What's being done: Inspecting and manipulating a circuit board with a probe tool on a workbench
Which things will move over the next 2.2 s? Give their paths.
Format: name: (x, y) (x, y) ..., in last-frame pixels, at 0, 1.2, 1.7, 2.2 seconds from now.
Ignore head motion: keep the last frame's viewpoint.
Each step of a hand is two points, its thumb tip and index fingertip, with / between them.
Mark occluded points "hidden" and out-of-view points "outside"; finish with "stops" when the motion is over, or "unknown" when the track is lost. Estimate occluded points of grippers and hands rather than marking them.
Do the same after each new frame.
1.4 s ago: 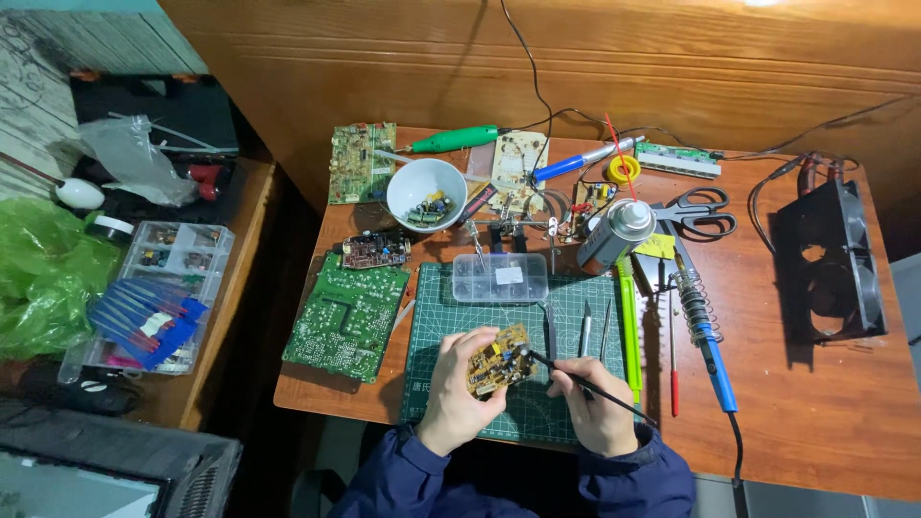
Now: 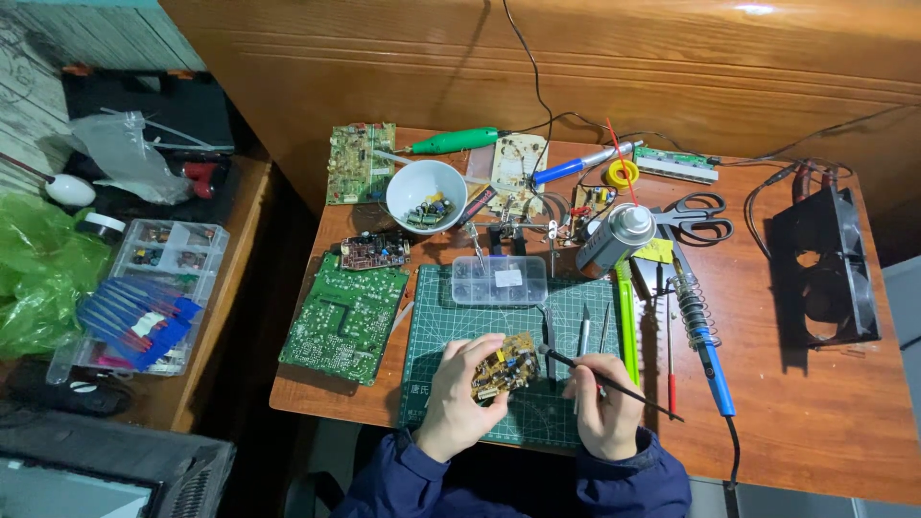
small tan circuit board: (504, 368) (514, 372) stops
thin black-handled brush tool: (612, 384) (575, 395) (594, 393) (593, 385)
left hand: (504, 392)/(496, 341) (511, 392)/(514, 364) (532, 374)/(514, 333) (514, 396)/(508, 339)
right hand: (584, 368)/(575, 364) (542, 385)/(546, 365) (561, 372)/(562, 355) (569, 371)/(574, 334)

